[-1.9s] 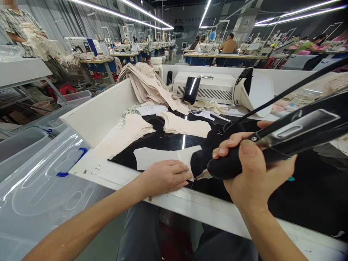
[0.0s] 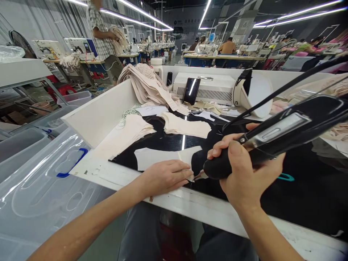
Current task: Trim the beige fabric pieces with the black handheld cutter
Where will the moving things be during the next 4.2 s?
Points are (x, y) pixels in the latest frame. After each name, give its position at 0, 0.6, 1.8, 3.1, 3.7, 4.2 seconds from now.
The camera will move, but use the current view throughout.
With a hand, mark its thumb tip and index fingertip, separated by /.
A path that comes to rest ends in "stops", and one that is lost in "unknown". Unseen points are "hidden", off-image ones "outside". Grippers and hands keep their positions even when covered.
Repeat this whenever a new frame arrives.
black handheld cutter: (275, 138) (322, 130) (288, 117) (295, 122) (304, 125) (308, 123)
pale beige fabric piece: (166, 158) (169, 170) (166, 170) (168, 171) (170, 170) (171, 170)
left hand: (189, 181)/(193, 174) (186, 188)/(190, 184) (202, 169)/(203, 166) (200, 170)/(199, 169) (194, 169)/(196, 172) (191, 170)/(198, 172)
right hand: (227, 139)/(250, 126) (260, 131)/(287, 125) (248, 119)/(269, 118) (248, 124)/(272, 124) (253, 128)/(279, 126) (256, 126)/(281, 127)

